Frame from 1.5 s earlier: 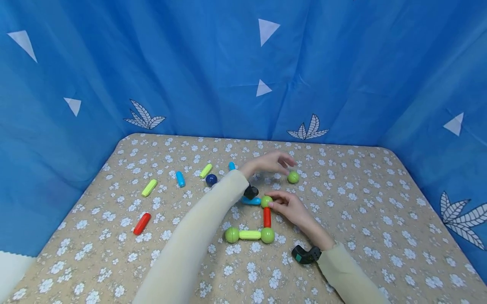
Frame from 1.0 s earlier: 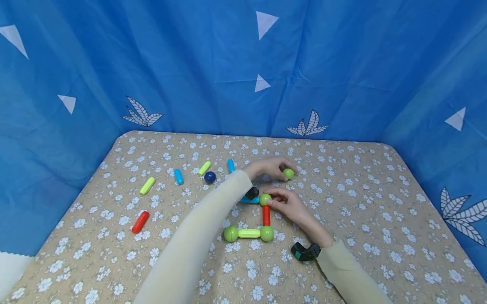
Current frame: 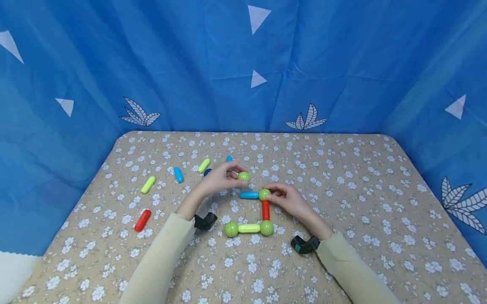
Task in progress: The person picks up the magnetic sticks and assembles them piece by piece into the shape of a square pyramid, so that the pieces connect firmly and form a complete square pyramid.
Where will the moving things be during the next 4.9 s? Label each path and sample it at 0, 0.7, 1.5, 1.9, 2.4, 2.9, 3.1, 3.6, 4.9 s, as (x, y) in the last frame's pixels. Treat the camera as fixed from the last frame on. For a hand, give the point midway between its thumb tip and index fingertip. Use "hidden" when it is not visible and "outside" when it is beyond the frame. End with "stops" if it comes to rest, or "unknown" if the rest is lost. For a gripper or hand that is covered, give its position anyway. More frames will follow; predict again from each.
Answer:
green magnetic ball: (244, 177) (231, 192) stops
left hand: (246, 178) (233, 192) (235, 193) (235, 193) (234, 193) (232, 194) (229, 194) (189, 180) (147, 184)

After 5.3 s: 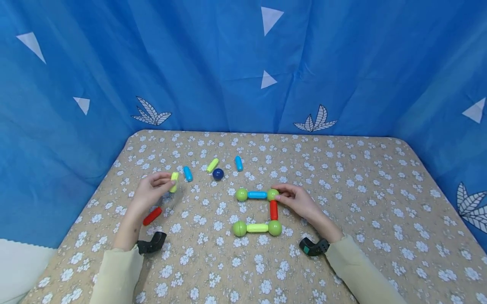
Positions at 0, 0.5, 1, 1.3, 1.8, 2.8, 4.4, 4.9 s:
lime green magnetic stick: (174, 182) (216, 197) (236, 206) (239, 209) (240, 209) stops
left hand: (171, 178) (214, 195) (235, 206) (239, 208) (240, 208) (237, 203) unknown

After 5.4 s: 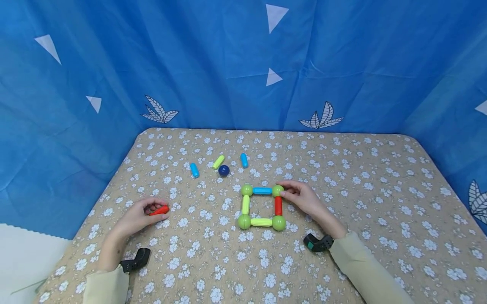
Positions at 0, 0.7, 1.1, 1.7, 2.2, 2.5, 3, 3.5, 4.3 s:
red magnetic stick: (159, 210) (173, 204) (200, 199) (240, 208) stops
left hand: (164, 211) (174, 200) (201, 196) (242, 209) (245, 211) (245, 212) (245, 213) (243, 207) (247, 187)
right hand: (279, 189) (278, 189) (278, 189) (278, 188) (278, 188) (278, 188) (278, 188) (279, 188) (278, 218)

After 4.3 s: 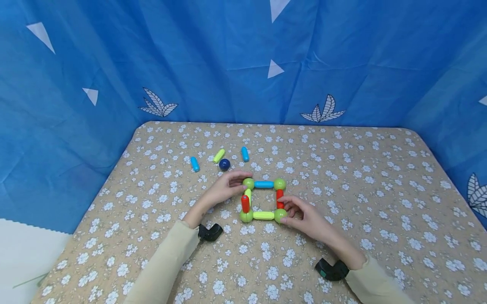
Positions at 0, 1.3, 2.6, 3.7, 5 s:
green magnetic ball: (249, 184) (244, 208) (247, 211) stops
lime green magnetic stick: (248, 195) (260, 213) stops
red magnetic stick: (245, 203) (274, 211) stops
blue magnetic stick: (195, 164) (195, 164) (198, 162) (219, 184) (245, 200)
left hand: (249, 182) (246, 209) (195, 160) (217, 184) (247, 203)
right hand: (280, 212) (283, 185) (280, 182) stops

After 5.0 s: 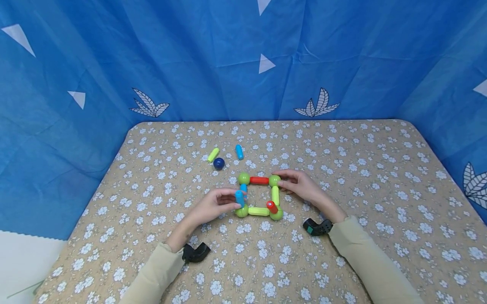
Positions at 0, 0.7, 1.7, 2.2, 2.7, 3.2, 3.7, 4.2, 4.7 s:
green magnetic ball: (242, 211) (242, 211) (242, 211) (242, 211) (242, 211) (242, 211) (243, 221) (262, 226) (280, 219)
lime green magnetic stick: (258, 211) (258, 211) (258, 211) (258, 211) (258, 211) (258, 211) (261, 215) (271, 209) (278, 200)
red magnetic stick: (272, 207) (272, 207) (274, 203) (274, 202) (274, 202) (274, 202) (275, 202) (277, 189) (277, 181)
blue magnetic stick: (240, 199) (242, 199) (242, 200) (243, 199) (243, 200) (243, 200) (243, 208) (259, 214) (276, 211)
left hand: (241, 203) (243, 204) (242, 205) (242, 205) (240, 201) (242, 179) (238, 188) (233, 202) (245, 214)
right hand: (275, 179) (277, 178) (272, 212) (273, 210) (274, 210) (273, 212) (274, 210) (278, 194) (276, 185)

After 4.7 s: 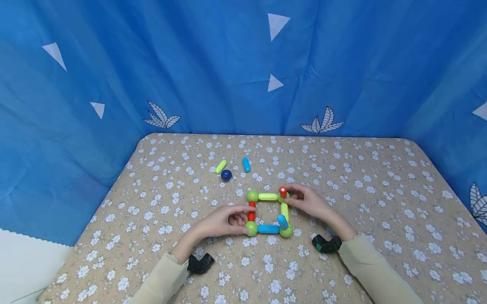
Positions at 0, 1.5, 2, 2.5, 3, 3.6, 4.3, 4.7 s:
lime green magnetic stick: (221, 166) (221, 166) (221, 166) (221, 166) (221, 167) (219, 168) (212, 176) (228, 190)
left hand: (252, 224) (254, 226) (251, 223) (220, 166) (220, 159) (219, 165) (211, 170) (229, 185)

